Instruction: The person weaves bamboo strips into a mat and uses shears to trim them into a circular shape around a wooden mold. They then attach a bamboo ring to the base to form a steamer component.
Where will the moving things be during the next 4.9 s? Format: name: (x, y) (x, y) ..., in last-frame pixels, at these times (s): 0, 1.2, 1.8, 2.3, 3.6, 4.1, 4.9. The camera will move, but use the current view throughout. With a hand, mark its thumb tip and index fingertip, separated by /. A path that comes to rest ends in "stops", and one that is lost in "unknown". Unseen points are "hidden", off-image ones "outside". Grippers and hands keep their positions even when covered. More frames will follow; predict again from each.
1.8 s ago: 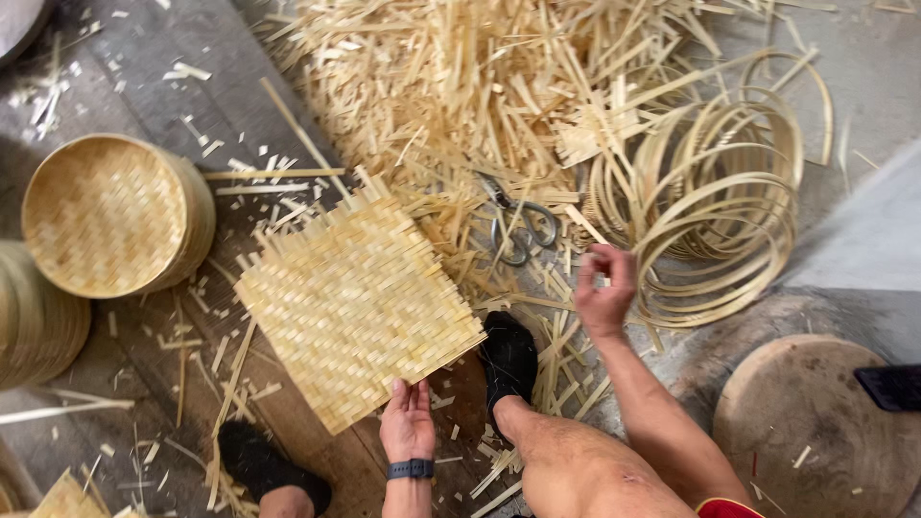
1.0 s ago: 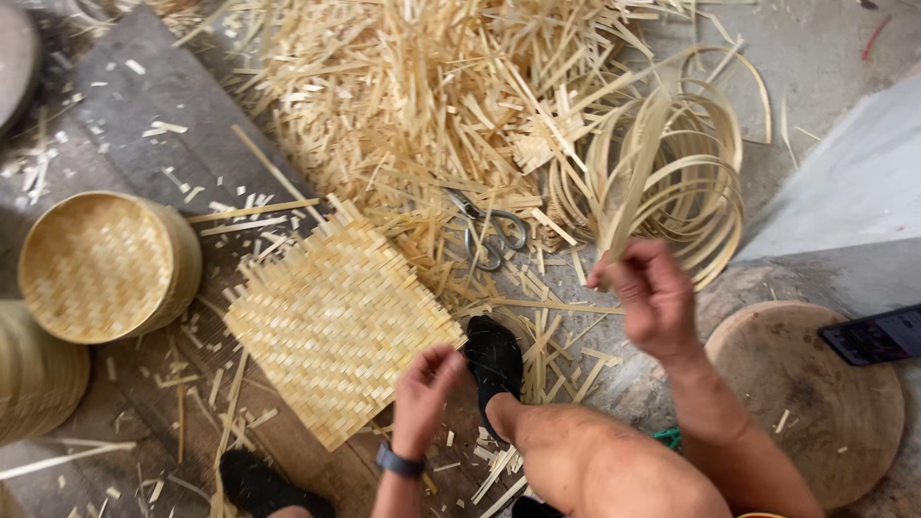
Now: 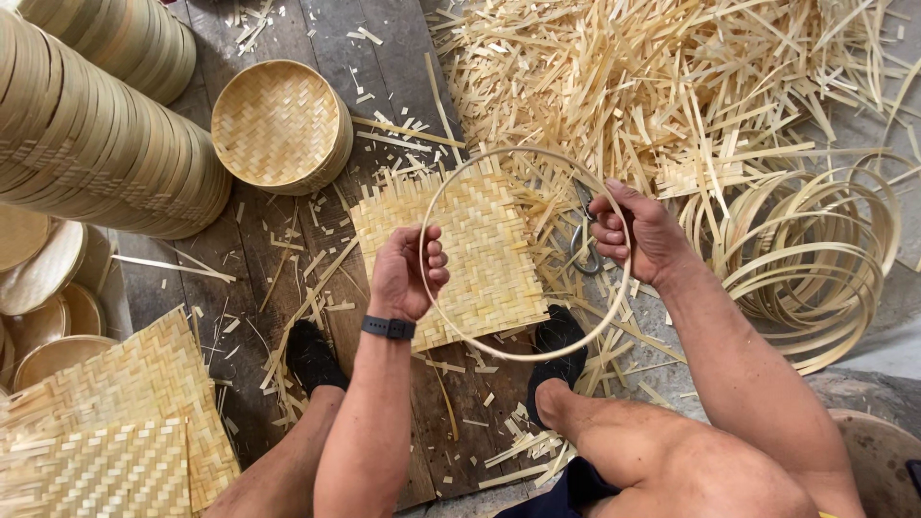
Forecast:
bamboo ring: (525, 253) (500, 238) (479, 242) (484, 196) (516, 319) (511, 303) (456, 211)
left hand: (416, 224)/(429, 233) (403, 245)/(417, 247) (371, 246)/(384, 270) (421, 271)/(436, 257) (429, 257)/(448, 277) (422, 249)/(431, 282) (475, 288)/(478, 282)
right hand: (609, 181)/(599, 212) (579, 196)/(571, 204) (573, 194)/(581, 233) (590, 198)/(573, 204) (479, 248)/(524, 240) (484, 234)/(531, 236) (564, 189)/(553, 186)

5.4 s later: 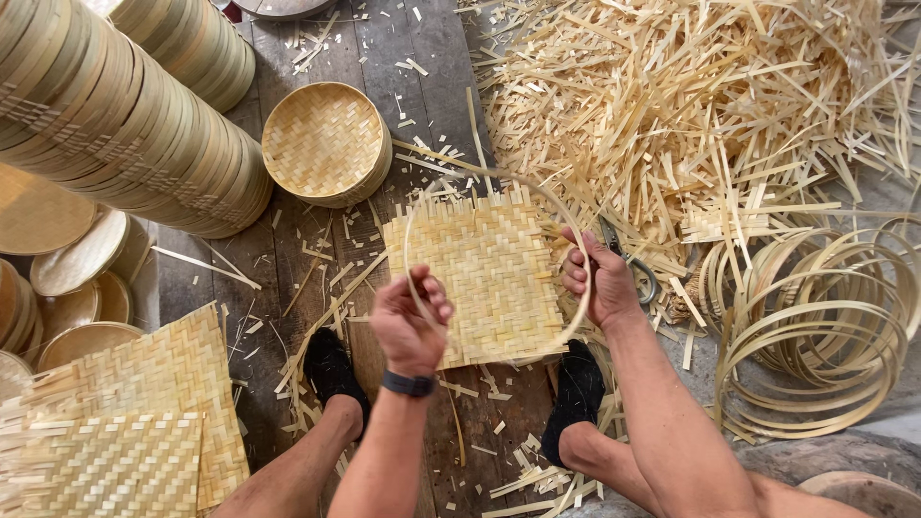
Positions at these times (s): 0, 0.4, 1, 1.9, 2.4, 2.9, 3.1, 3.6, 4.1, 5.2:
bamboo ring: (498, 266) (495, 309) (470, 265) (470, 276) stops
left hand: (403, 272)/(424, 272) (404, 247)/(405, 268) (407, 281)/(395, 268) (406, 295)/(398, 277) (404, 291)/(400, 286) (405, 285)/(398, 278) (402, 287)/(395, 282) (403, 294)/(395, 287) (403, 285)/(397, 282) (452, 207)/(452, 206)
right hand: (588, 231)/(562, 236) (573, 238)/(565, 260) (542, 270)/(542, 250) (533, 268)/(537, 260) (533, 267)/(537, 260) (530, 260)/(534, 254) (530, 260)/(535, 256) (530, 269)/(535, 261) (517, 259)/(535, 238) (453, 349)/(452, 291)

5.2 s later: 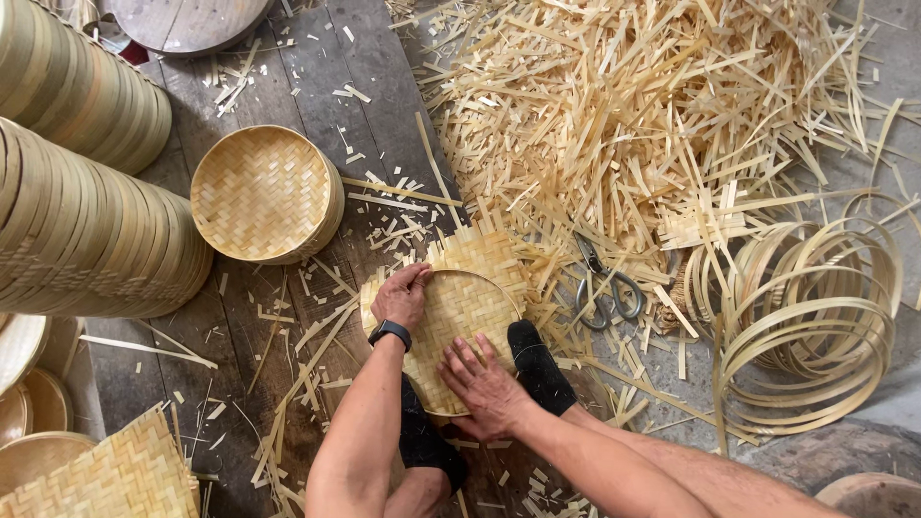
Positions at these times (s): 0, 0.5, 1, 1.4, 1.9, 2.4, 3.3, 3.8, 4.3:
woven bamboo mat: (449, 328) (449, 323) (453, 327) (455, 335) (454, 341) (457, 340) (442, 331) (475, 343) (461, 366)
bamboo ring: (452, 342) (454, 340) (453, 332) (455, 336) (453, 342) (457, 341) (442, 330) (474, 344) (458, 375)
round wooden mold with block base: hidden hidden hidden hidden hidden hidden hidden (459, 333) (458, 373)
metal shears: (603, 283) (603, 283) (603, 283) (603, 283) (603, 283) (603, 283) (603, 283) (603, 283) (595, 305)
left hand: (426, 269)/(425, 265) (433, 270)/(434, 263) (437, 260)/(432, 265) (437, 255)/(428, 278) (437, 260)/(432, 277) (409, 282)/(403, 293) (408, 307)/(391, 304) (457, 397)/(459, 384) (486, 385)/(416, 334)
right hand: (451, 422)/(440, 359) (436, 418)/(433, 365) (450, 261)/(456, 268) (466, 264)/(468, 257) (476, 260)/(487, 283) (473, 257)/(482, 287) (627, 148)/(665, 93) (613, 351)/(615, 346) (590, 338)/(609, 317)

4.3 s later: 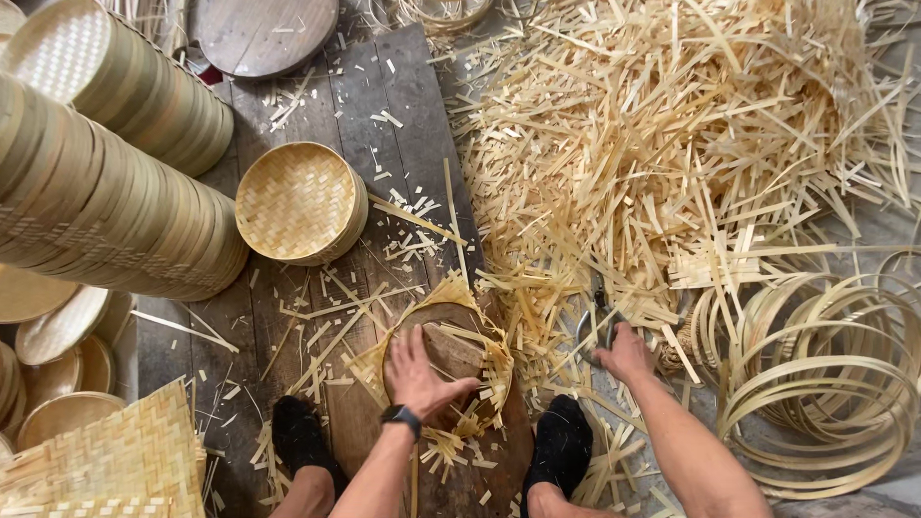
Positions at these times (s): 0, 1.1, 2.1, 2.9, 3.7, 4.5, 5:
woven bamboo mat: (449, 360) (453, 343) (456, 341) (459, 345) (457, 350) stops
bamboo ring: (446, 368) (456, 345) (458, 344) (461, 354) stops
round wooden mold with block base: (446, 367) (456, 341) (459, 341) (463, 353) (462, 356) stops
metal shears: (600, 319) (538, 363) (547, 328) (538, 317) stops
left hand: (473, 382)/(411, 324) (496, 338)/(431, 307) (494, 367)/(456, 304) (476, 397)/(483, 324) (501, 375)/(481, 316) (501, 363)/(425, 324) (489, 398)/(456, 313)
right hand: (592, 353)/(617, 335) (534, 371)/(563, 362) (551, 334)/(578, 339) (569, 324)/(569, 327) (551, 317)/(561, 318) (549, 332)/(561, 317) (542, 324)/(558, 314)

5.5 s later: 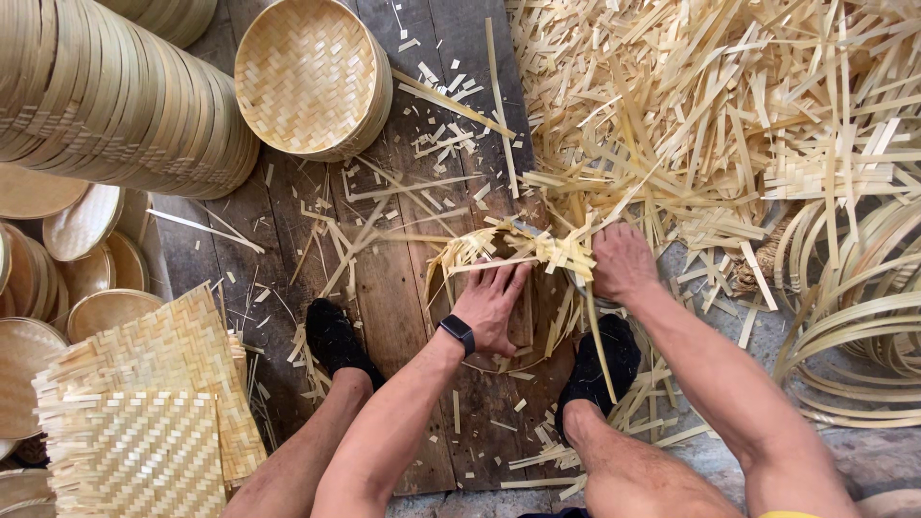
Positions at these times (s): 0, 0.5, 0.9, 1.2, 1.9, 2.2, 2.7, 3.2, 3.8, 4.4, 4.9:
bamboo ring: (501, 301) (500, 298) (496, 298) (491, 298) (491, 301) (489, 301) (489, 300) (486, 279) (490, 307) (495, 313) (495, 319)
round wooden mold with block base: (501, 305) (500, 298) (496, 298) (491, 298) (491, 298) (491, 300) (491, 298) (488, 276) (489, 310) (493, 316) (492, 320)
metal shears: (570, 252) (566, 249) (567, 253) (574, 252) (566, 247) (565, 245) (652, 208) (691, 250) stops
left hand: (511, 355)/(524, 259) (530, 322)/(462, 261) (517, 344)/(477, 254) (511, 349)/(485, 256) (524, 325)/(491, 251) (518, 338)/(507, 257) (520, 340)/(507, 256) (518, 276)/(460, 244) (512, 231)/(495, 225) (516, 232)/(513, 229) (437, 276)/(433, 274)
right hand: (609, 255)/(610, 246) (604, 273)/(615, 261) (586, 258)/(596, 247) (594, 265)/(603, 257) (601, 248)/(608, 247) (608, 257)/(610, 242) (634, 241)/(674, 241) (578, 312)/(600, 298) (560, 289)/(573, 270) (567, 288)/(574, 291) (563, 301)/(570, 299)

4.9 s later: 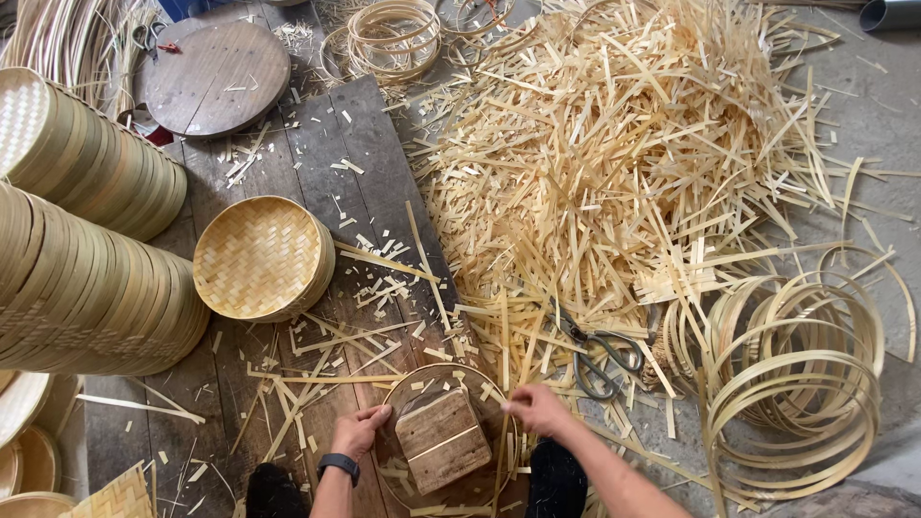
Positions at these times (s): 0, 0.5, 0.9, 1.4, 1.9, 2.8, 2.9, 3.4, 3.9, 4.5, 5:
woven bamboo mat: hidden hidden hidden hidden hidden (452, 365) (451, 365) (368, 382) (408, 382) (431, 381) (250, 244)
bamboo ring: (446, 439) (446, 426) (447, 427) (448, 412) (442, 406) (455, 370) (455, 370) (368, 382) (408, 382) (431, 381) (250, 244)
round wooden mold with block base: (443, 440) (443, 422) (446, 424) (445, 411) (441, 403) (466, 379) (465, 379) (500, 408) (480, 413) (470, 454) (470, 454)
left hand: (387, 407)/(383, 407) (372, 422)/(379, 427) (395, 462)/(402, 462) (431, 468)/(432, 469) (432, 465)/(420, 454) (419, 384)/(411, 362) (417, 383)/(410, 357) (306, 379)/(316, 381) (342, 434)/(350, 426) (400, 464)/(428, 443) (271, 312)/(284, 294)
right hand: (501, 406)/(507, 405) (505, 399)/(506, 406) (504, 416)/(510, 428) (500, 423)/(502, 427) (495, 427)/(500, 422) (447, 415)/(508, 346) (450, 418)/(507, 347) (534, 417)/(517, 365) (514, 407)/(499, 407) (513, 455)/(512, 447) (516, 458)/(512, 446)

